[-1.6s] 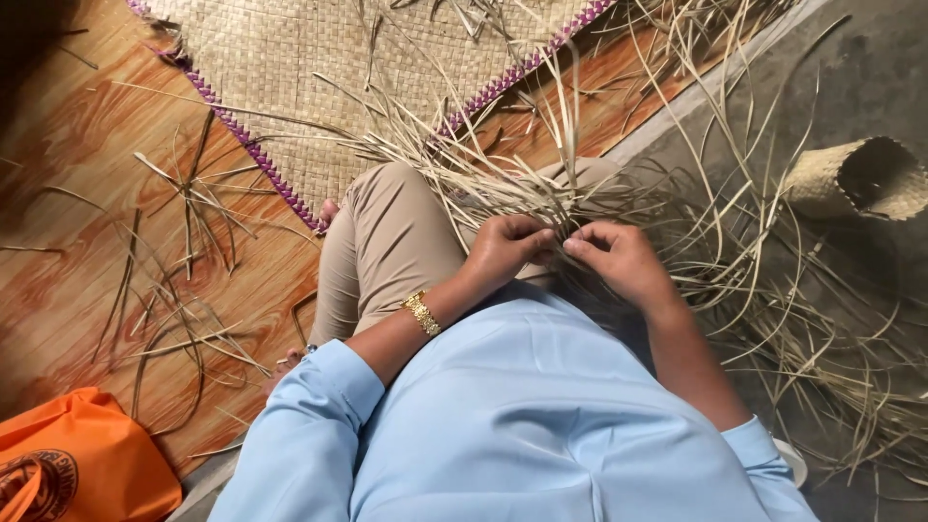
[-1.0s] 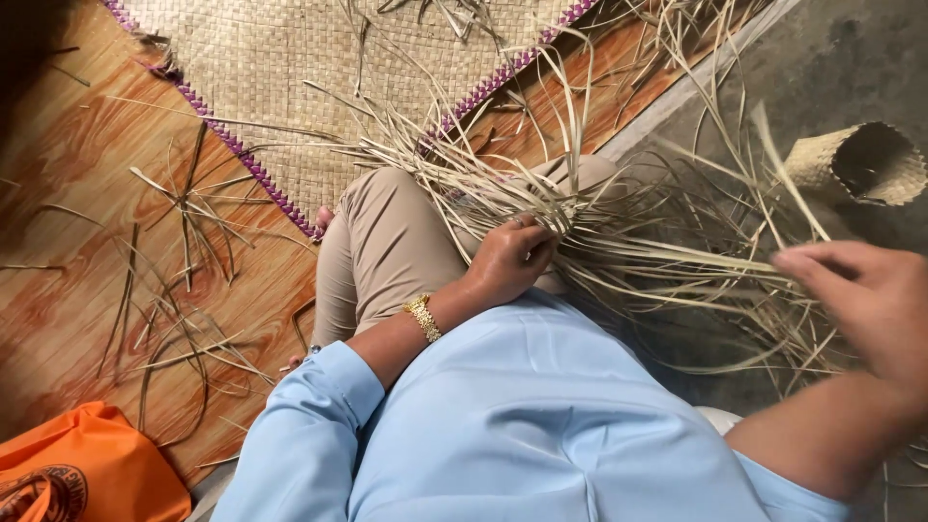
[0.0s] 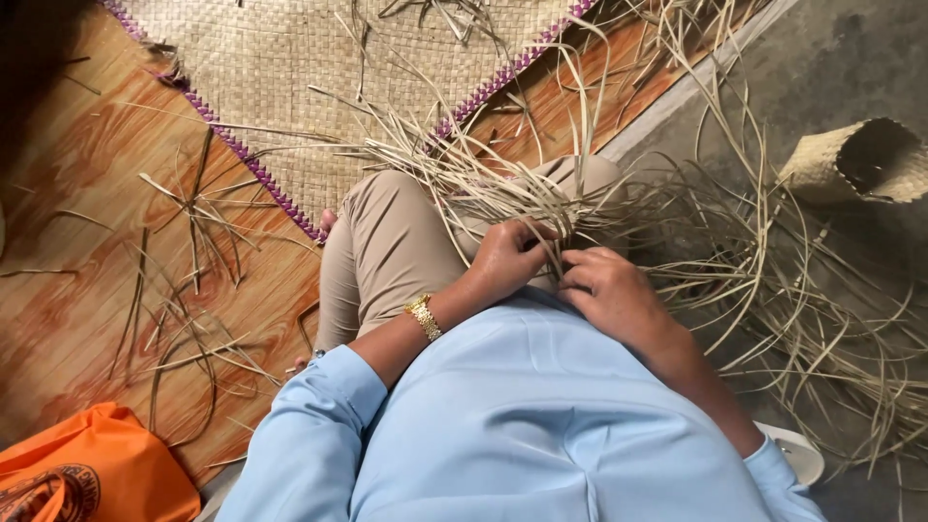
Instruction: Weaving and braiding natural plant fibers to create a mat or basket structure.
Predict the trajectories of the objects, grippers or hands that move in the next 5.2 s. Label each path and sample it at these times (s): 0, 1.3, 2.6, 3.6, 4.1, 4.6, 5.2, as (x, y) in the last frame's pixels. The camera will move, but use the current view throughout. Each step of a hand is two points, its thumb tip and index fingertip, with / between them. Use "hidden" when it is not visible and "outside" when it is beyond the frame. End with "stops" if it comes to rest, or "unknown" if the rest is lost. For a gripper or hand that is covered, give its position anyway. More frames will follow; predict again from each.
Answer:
right hand: (564, 293)/(566, 288) (568, 266)/(572, 265) (557, 255)/(563, 257) (574, 262)/(571, 256) (563, 247)/(564, 243) (560, 239)/(566, 236) (580, 277)/(590, 274)

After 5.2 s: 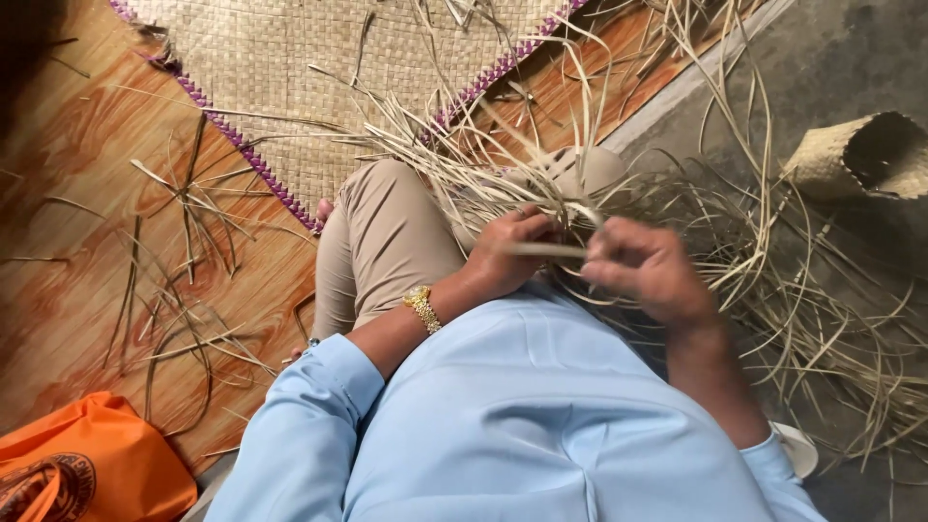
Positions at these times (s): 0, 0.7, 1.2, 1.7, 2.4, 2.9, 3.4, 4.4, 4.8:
left hand: (557, 243)/(558, 232) (548, 222)/(543, 218) (547, 232)/(549, 230) (548, 232)/(531, 238) (547, 233)/(546, 228) (546, 226)/(539, 227) (548, 227)/(543, 224) (547, 231)/(543, 228) (554, 228)/(549, 221)
right hand: (580, 269)/(590, 266) (576, 227)/(577, 224) (555, 237)/(560, 233) (555, 228)/(557, 212) (566, 254)/(581, 241) (564, 221)/(574, 222) (565, 233)/(562, 222) (564, 254)/(579, 248) (578, 242)/(586, 244)

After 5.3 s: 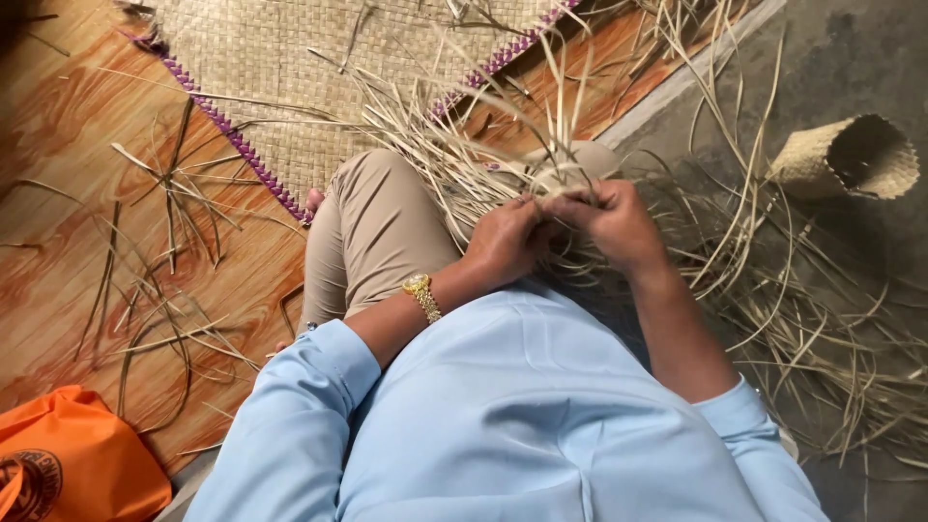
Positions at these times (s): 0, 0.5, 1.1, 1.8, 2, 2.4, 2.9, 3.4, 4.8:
partly woven basket with long loose fiber strands: (555, 220) (550, 217) (567, 211) (548, 218) (543, 216) (555, 214) (552, 209) (540, 206) (537, 206)
left hand: (553, 233)/(546, 225) (549, 227)/(538, 223) (566, 212)/(554, 216) (500, 96)/(493, 91) (324, 20)/(326, 39) (558, 219)/(544, 207) (558, 222)/(533, 202) (550, 224)/(534, 191) (540, 202)/(538, 166)
right hand: (552, 207)/(561, 217) (558, 239)/(578, 232) (606, 237)/(636, 181) (563, 261)/(574, 269) (564, 261)/(575, 267) (573, 263)/(588, 273) (617, 239)/(622, 240) (553, 197)/(550, 189) (527, 221)/(525, 184)

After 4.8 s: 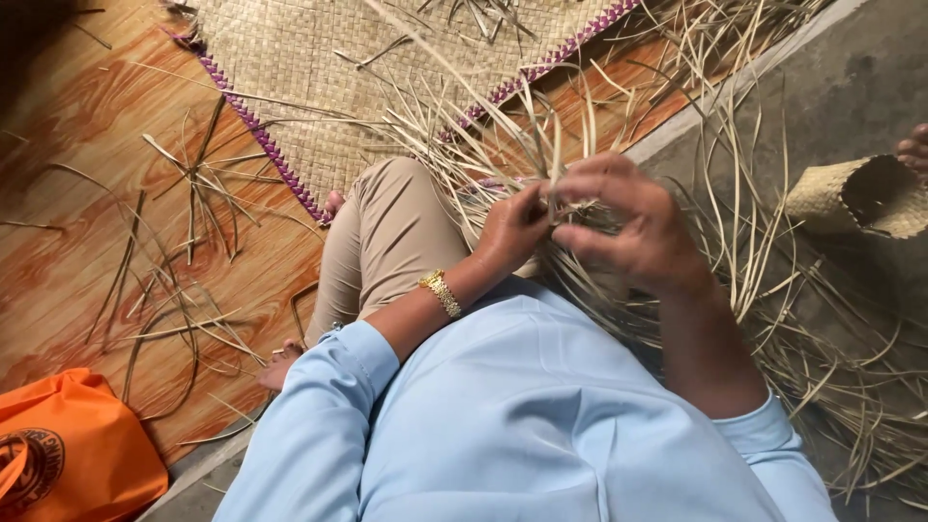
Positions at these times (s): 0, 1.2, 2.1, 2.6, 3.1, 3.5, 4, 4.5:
left hand: (559, 218)/(560, 184) (559, 202)/(576, 192) (369, 14)/(372, 33) (529, 223)/(546, 215) (411, 141)/(432, 137) (555, 226)/(545, 219) (549, 227)/(543, 210) (547, 238)/(540, 237)
right hand: (552, 233)/(553, 197) (567, 199)/(572, 202) (573, 224)/(571, 220) (560, 225)/(569, 223) (558, 227)/(568, 224) (572, 214)/(569, 204) (554, 227)/(548, 191) (566, 221)/(568, 184)

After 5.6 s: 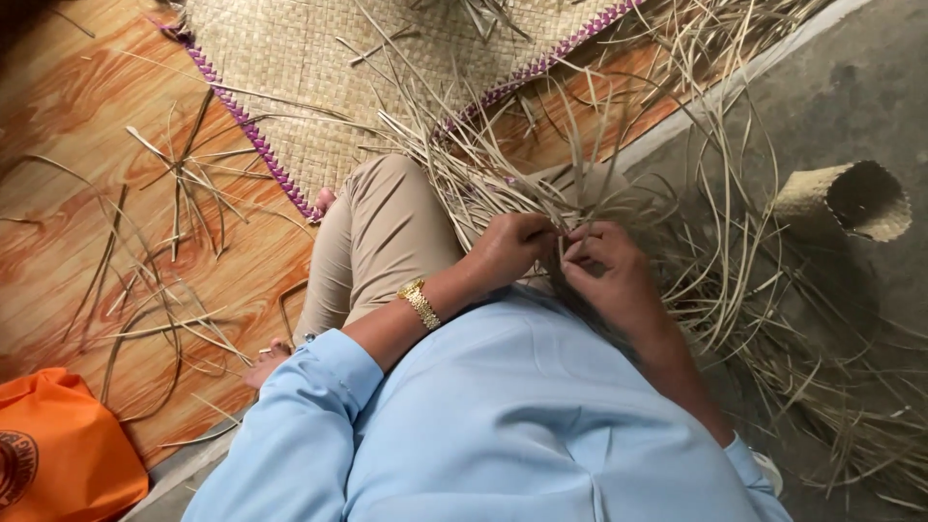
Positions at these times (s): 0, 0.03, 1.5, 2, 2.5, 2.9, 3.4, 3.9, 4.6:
right hand: (561, 271)/(565, 259) (561, 272)/(564, 260) (558, 254)/(558, 255) (566, 234)/(565, 233) (568, 216)/(567, 211) (560, 238)/(559, 230) (561, 224)/(561, 221) (536, 285)/(542, 277) (549, 280)/(556, 285)

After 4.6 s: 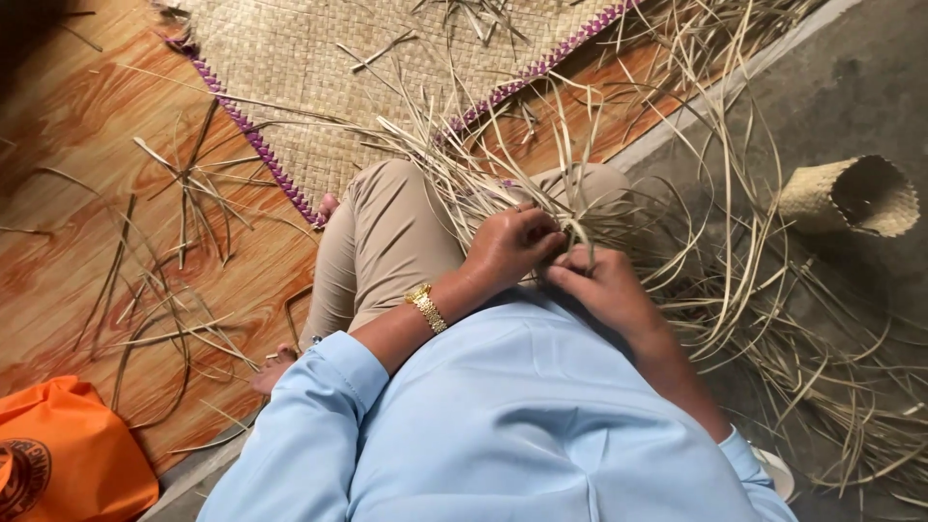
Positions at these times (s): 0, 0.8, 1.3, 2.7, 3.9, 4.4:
left hand: (556, 237)/(552, 230) (552, 231)/(553, 220) (557, 238)/(555, 235) (558, 251)/(551, 249) (550, 242)/(549, 237) (566, 228)/(552, 228)
right hand: (549, 278)/(557, 283) (573, 233)/(583, 251) (563, 257)/(561, 264) (548, 218)/(567, 214) (600, 252)/(593, 245) (636, 122)/(636, 130)

